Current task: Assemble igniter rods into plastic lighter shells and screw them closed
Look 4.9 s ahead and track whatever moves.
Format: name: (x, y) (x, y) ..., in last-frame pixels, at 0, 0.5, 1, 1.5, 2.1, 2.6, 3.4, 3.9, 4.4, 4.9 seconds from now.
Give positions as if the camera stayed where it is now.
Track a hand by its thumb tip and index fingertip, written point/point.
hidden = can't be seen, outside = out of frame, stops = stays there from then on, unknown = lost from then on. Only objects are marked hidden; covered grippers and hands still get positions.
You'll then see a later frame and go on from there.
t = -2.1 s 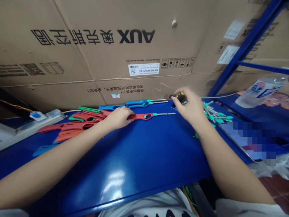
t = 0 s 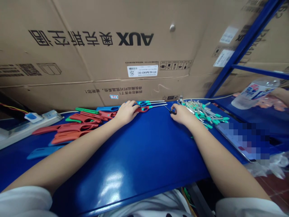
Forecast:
black and yellow screwdriver: (173, 111) (179, 114) (179, 118) stops
red shell half with green switch: (108, 115) (112, 116) (116, 117) (117, 114) (105, 97) (127, 138) (130, 139) (131, 142) (130, 135) (129, 134)
plain red shell half: (108, 116) (112, 117) (116, 118) (117, 116) (105, 100) (129, 136) (132, 131) (132, 134) (132, 143) (132, 143)
left hand: (138, 111)/(139, 107) (124, 111)/(124, 110) (116, 121)/(120, 115) (115, 118)/(118, 116) (108, 95)/(106, 94) (127, 138)/(129, 136) (118, 139)/(127, 131) (120, 146)/(127, 140) (118, 138)/(123, 137) (122, 141)/(127, 138)
right hand: (173, 114)/(171, 111) (180, 119)/(176, 114) (173, 110)/(174, 110) (164, 112)/(163, 112) (164, 111)/(160, 108) (137, 142)/(139, 133) (145, 140)/(146, 141) (146, 136)/(143, 135) (148, 142)/(148, 142) (143, 127)/(148, 132)

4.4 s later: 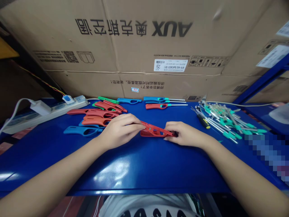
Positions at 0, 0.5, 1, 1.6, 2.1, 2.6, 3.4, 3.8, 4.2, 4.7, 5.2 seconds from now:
metal igniter rod with green tip: hidden hidden hidden hidden hidden hidden hidden (214, 93) (169, 119) (158, 130) (156, 132)
left hand: (141, 129)/(145, 129) (143, 133)/(147, 131) (148, 149)/(153, 137) (145, 142)/(145, 137) (143, 140)/(142, 136) (143, 139)/(141, 137) (143, 139)/(142, 137) (142, 138)/(142, 136) (146, 134)/(150, 119) (149, 135)/(149, 137) (148, 135)/(150, 134)
right hand: (166, 139)/(166, 139) (163, 123)/(167, 129) (165, 122)/(166, 124) (208, 109)/(212, 115) (211, 120)/(218, 125) (218, 121)/(217, 122) (212, 121)/(215, 121) (212, 104)/(214, 103) (170, 123)/(167, 121) (163, 133)/(158, 131) (162, 134)/(157, 132)

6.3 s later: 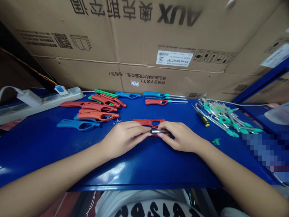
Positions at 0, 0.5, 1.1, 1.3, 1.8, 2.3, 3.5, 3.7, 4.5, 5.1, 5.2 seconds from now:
metal igniter rod with green tip: (157, 131) (155, 133) (154, 133) (153, 134) (156, 139) (156, 135) (168, 129) (169, 127) (169, 132) stops
left hand: (148, 136)/(152, 132) (149, 137)/(153, 133) (149, 138)/(153, 134) (149, 137)/(152, 135) (152, 143)/(153, 141) (151, 140)/(152, 139) (150, 138)/(154, 126) (148, 127)/(152, 125) (144, 131)/(152, 128) (146, 135)/(149, 133) (146, 135)/(149, 132)
right hand: (160, 135)/(157, 132) (160, 134)/(156, 135) (158, 135)/(156, 134) (158, 136)/(156, 133) (154, 144)/(158, 139) (155, 146)/(154, 136) (162, 129)/(176, 135) (164, 127)/(178, 133) (162, 133)/(174, 136) (163, 133)/(177, 136) (162, 134)/(177, 136)

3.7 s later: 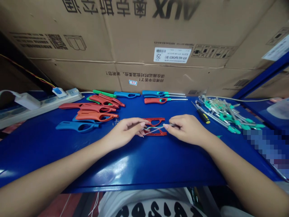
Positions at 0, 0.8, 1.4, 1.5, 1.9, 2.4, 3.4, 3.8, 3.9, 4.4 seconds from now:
metal igniter rod with green tip: (169, 125) (169, 130) (169, 131) (169, 131) (170, 131) (168, 134) (167, 134) (175, 134) stops
left hand: (147, 126)/(151, 125) (143, 130)/(152, 127) (146, 134)/(149, 132) (145, 134)/(148, 131) (145, 135)/(147, 132) (145, 135)/(147, 132) (147, 137)/(149, 135) (149, 139)/(150, 134) (148, 139)/(149, 134) (147, 139)/(150, 134)
right hand: (164, 126)/(178, 132) (161, 132)/(174, 134) (163, 132)/(177, 135) (162, 133)/(177, 134) (163, 133)/(175, 135) (167, 133)/(172, 135) (165, 133)/(166, 131) (154, 133)/(159, 134) stops

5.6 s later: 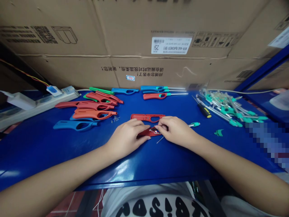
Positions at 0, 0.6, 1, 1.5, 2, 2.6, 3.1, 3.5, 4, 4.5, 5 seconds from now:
metal igniter rod with green tip: (175, 128) (174, 128) (168, 129) stops
left hand: (149, 137)/(151, 128) (145, 135)/(149, 126) (145, 136)/(151, 128) (146, 135)/(150, 132) (146, 135)/(150, 134) stops
right hand: (157, 126)/(162, 131) (160, 126)/(163, 131) (165, 135)/(160, 133) (162, 133)/(160, 134) (164, 134)/(162, 133) (157, 132)/(157, 131) (158, 130)/(158, 130) stops

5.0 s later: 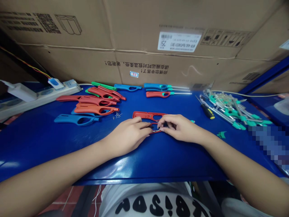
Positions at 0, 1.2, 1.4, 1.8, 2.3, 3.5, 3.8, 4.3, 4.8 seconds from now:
metal igniter rod with green tip: (171, 127) (170, 128) (171, 128) (172, 128) (172, 128) (181, 127) stops
small green plastic trigger: (221, 134) (221, 134) (221, 134) (221, 134) (221, 134) (221, 134) (223, 134) (186, 120) (171, 120)
left hand: (150, 134)/(152, 133) (148, 138)/(153, 135) (149, 136)/(155, 135) (149, 135)/(156, 135) (149, 135)/(154, 136) (147, 132)/(153, 128) (146, 131)/(152, 129) (147, 131)/(153, 129) (146, 132)/(152, 123)
right hand: (162, 129)/(159, 129) (163, 130)/(162, 133) (163, 131)/(162, 134) (162, 131)/(162, 134) (165, 132)/(162, 135) (212, 124)/(208, 122) (228, 135)/(220, 131) (192, 119)/(184, 120) (175, 113)/(174, 114)

